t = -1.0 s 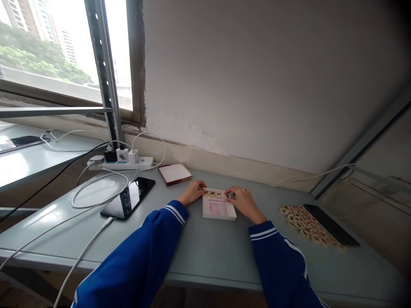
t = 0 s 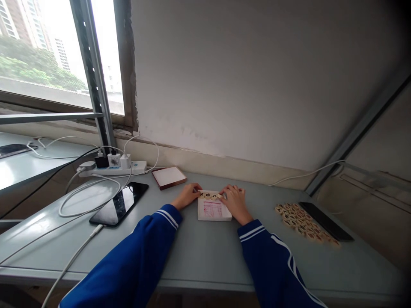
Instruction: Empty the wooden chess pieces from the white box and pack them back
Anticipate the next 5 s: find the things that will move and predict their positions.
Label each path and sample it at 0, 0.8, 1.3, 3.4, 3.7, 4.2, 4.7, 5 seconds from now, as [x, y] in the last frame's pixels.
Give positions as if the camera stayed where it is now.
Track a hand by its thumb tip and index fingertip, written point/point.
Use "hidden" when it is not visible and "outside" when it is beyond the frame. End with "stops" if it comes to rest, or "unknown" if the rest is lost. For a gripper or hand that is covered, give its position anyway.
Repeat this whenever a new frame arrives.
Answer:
round wooden chess piece: hidden hidden hidden [275, 220] [213, 199] [208, 200] hidden hidden
left hand: [200, 193]/[202, 192] [201, 195]/[203, 190] [205, 193]/[204, 190] [206, 200]/[205, 192] [206, 195]/[206, 191] [207, 198]/[205, 188] stops
right hand: [221, 196]/[221, 195] [220, 197]/[222, 197] [276, 211]/[277, 210] [273, 216]/[273, 217] [213, 202]/[212, 200] [208, 203]/[209, 205] unknown

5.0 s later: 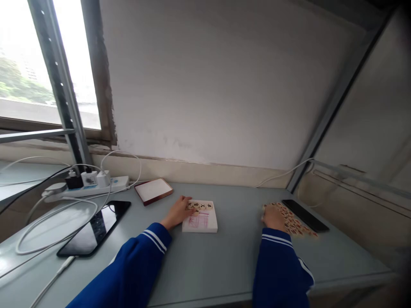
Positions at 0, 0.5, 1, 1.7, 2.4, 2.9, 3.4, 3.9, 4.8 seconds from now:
round wooden chess piece: [263, 216] [206, 210] [202, 212] [203, 210] [203, 210] [203, 210] [203, 210] [203, 210] hidden
round wooden chess piece: hidden hidden hidden [274, 219] [210, 210] [210, 212] [210, 212] [210, 212] hidden
round wooden chess piece: hidden hidden hidden hidden hidden hidden hidden [266, 227] [187, 214]
left hand: [195, 208]/[192, 199] [194, 209]/[192, 198] [195, 208]/[192, 198] [187, 200]/[190, 201] stops
right hand: [257, 210]/[256, 212] [206, 215]/[204, 212] [204, 212]/[202, 214] [274, 222]/[273, 219] [210, 213]/[208, 210] [259, 221]/[259, 219] [290, 235]/[290, 227] [265, 231]/[268, 232] [190, 218]/[185, 215]

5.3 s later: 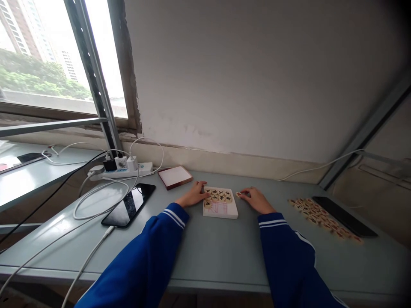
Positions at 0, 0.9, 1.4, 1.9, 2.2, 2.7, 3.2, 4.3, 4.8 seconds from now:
round wooden chess piece: [239, 194] [215, 203] [215, 203] [222, 205] [265, 201] hidden hidden hidden hidden
round wooden chess piece: hidden hidden hidden hidden hidden hidden [311, 221] [216, 203] [214, 202]
right hand: [240, 195]/[240, 194] [217, 207]/[217, 204] [217, 209]/[216, 202] [221, 206]/[220, 200] [265, 200]/[263, 197] [324, 233]/[321, 227] [313, 221]/[312, 220] [217, 206]/[217, 207] [303, 217]/[303, 212]

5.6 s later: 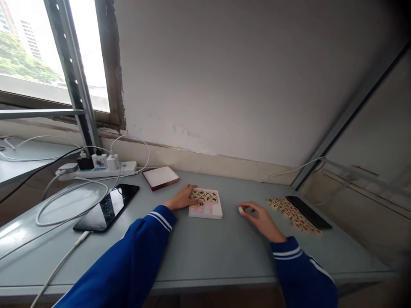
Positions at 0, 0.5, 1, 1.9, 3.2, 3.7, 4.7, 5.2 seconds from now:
round wooden chess piece: [241, 210] [209, 205] [208, 205] [208, 205] [208, 205] [208, 205] hidden hidden
round wooden chess piece: hidden hidden [270, 202] [216, 204] [215, 206] [215, 206] hidden hidden
round wooden chess piece: hidden hidden hidden hidden hidden [258, 229] [194, 209] [194, 209]
left hand: [201, 202]/[199, 187] [201, 202]/[199, 187] [198, 195]/[198, 187] [196, 196]/[198, 188] [197, 194]/[198, 189] [197, 195]/[199, 189] [194, 192]/[198, 188] [196, 191]/[197, 187]
right hand: [243, 212]/[239, 207] [210, 207]/[212, 204] [269, 203]/[268, 200] [214, 206]/[214, 202] [267, 210]/[261, 209] [259, 231]/[256, 226] [198, 210]/[197, 208] [221, 201]/[219, 200]

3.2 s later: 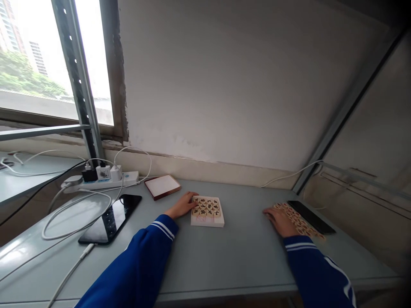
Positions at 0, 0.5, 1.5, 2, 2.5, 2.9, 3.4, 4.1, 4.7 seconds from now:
round wooden chess piece: hidden [261, 235] [196, 216] stops
round wooden chess piece: hidden hidden hidden hidden hidden [228, 212] [208, 215] [203, 219] [203, 219]
right hand: [268, 216]/[263, 214] [262, 237]/[258, 233] [200, 218]/[199, 215] [222, 208]/[220, 206] [280, 218]/[277, 215] [231, 217]/[229, 207] [207, 218]/[207, 215] [257, 203]/[256, 201] [266, 220]/[266, 221]

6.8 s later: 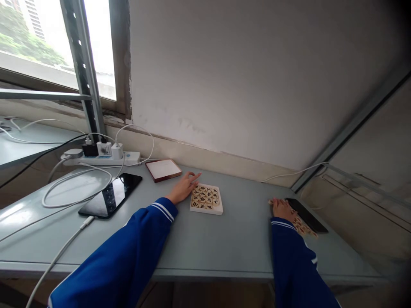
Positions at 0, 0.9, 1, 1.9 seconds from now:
left hand: [198, 182]/[201, 173] [196, 184]/[198, 184] stops

